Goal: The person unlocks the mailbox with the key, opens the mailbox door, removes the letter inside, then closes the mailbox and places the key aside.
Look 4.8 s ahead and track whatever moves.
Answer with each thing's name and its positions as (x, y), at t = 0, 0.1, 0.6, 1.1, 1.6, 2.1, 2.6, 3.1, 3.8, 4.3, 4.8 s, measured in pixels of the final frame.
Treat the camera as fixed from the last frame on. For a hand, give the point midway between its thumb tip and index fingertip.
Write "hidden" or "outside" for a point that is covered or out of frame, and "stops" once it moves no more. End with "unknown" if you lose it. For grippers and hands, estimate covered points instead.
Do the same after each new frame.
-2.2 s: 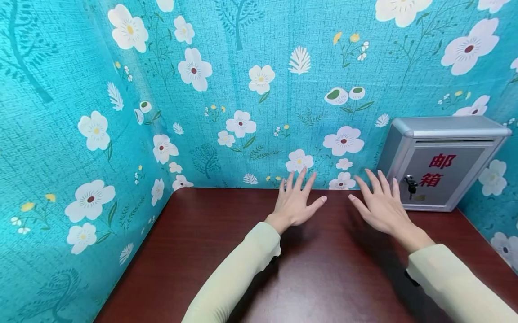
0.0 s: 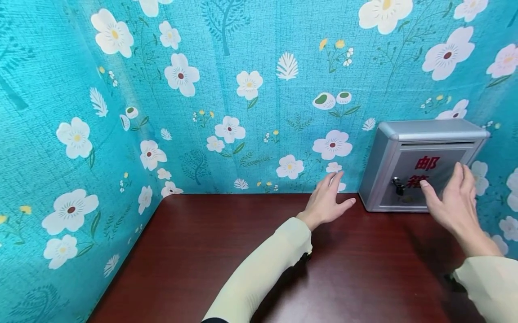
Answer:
silver mailbox with red characters: (422, 167) (422, 167) (422, 167) (422, 167) (422, 167) (422, 167) (419, 167) (418, 167) (408, 168) (399, 169) (386, 170)
bunch of black-headed keys: (399, 188) (399, 188) (399, 188) (399, 188) (399, 188) (399, 188) (399, 188) (394, 188) (384, 188) (374, 190) (361, 190)
left hand: (354, 184) (356, 183) (366, 178) (373, 172) (377, 167) (388, 162) (387, 159) (384, 163) (377, 163) (367, 162) (356, 162)
right hand: (450, 173) (452, 173) (458, 172) (461, 167) (462, 165) unknown

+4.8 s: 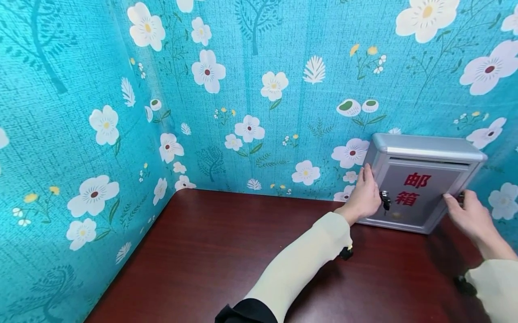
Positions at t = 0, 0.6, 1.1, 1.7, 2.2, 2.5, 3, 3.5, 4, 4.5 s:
silver mailbox with red characters: (413, 183) (400, 183) (387, 182) (372, 181) (359, 180) (354, 179) (347, 179) (343, 178) (336, 178) (331, 178)
bunch of black-headed keys: (386, 202) (373, 201) (363, 200) (347, 200) (336, 198) (332, 198) (325, 198) (320, 197) (314, 198) (309, 198)
left hand: (378, 172) (365, 172) (354, 171) (337, 172) (326, 171) (321, 171) (314, 171) (309, 171) (303, 171) (299, 172)

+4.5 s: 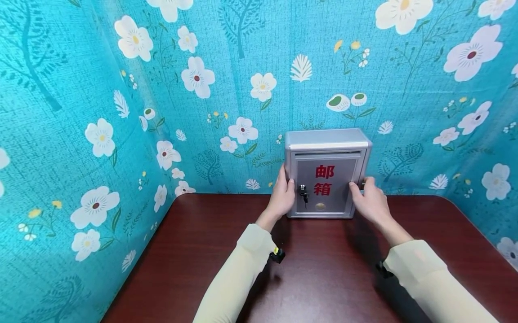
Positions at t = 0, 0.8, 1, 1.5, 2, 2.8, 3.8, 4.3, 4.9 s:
silver mailbox with red characters: (324, 173) (318, 173) stops
bunch of black-headed keys: (304, 194) (297, 194) (295, 194) stops
right hand: (363, 181) (355, 180) (353, 180) (350, 180) (349, 185) (317, 195) (299, 198) stops

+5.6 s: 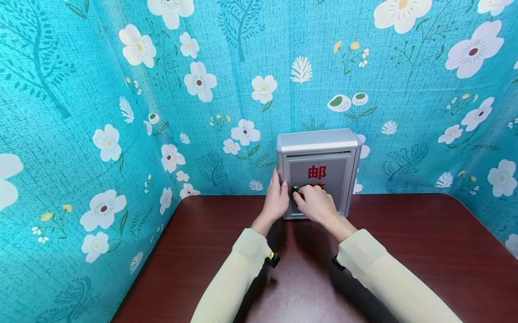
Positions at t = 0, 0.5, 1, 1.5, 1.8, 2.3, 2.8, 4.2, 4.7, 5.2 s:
bunch of black-headed keys: (297, 191) (296, 191) (296, 191) (296, 191) (296, 192) (297, 194) (298, 196) (304, 205) (312, 213) (321, 218)
right hand: (300, 198) (300, 199) (301, 200) (301, 200) (301, 201) (303, 203) (304, 206) (309, 214) (317, 219) (326, 224)

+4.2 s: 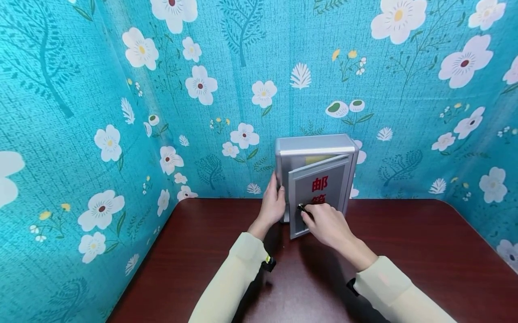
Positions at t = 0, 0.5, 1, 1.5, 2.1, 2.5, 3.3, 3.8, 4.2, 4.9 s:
bunch of black-headed keys: (302, 208) (310, 216) (319, 222) (325, 228) (339, 234) (345, 235) (359, 237) (370, 237) (383, 236) hidden
right hand: (307, 217) (315, 222) (323, 227) (330, 232) (340, 235) (345, 235) (361, 235) (370, 233) (379, 229) (386, 228)

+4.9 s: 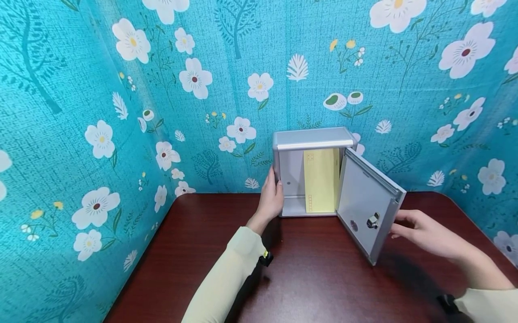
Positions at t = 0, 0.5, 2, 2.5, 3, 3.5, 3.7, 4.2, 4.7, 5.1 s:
left hand: (281, 172) (280, 175) (308, 181) (312, 181) (314, 183) (314, 184) (315, 186) (317, 183) (311, 183) (310, 184)

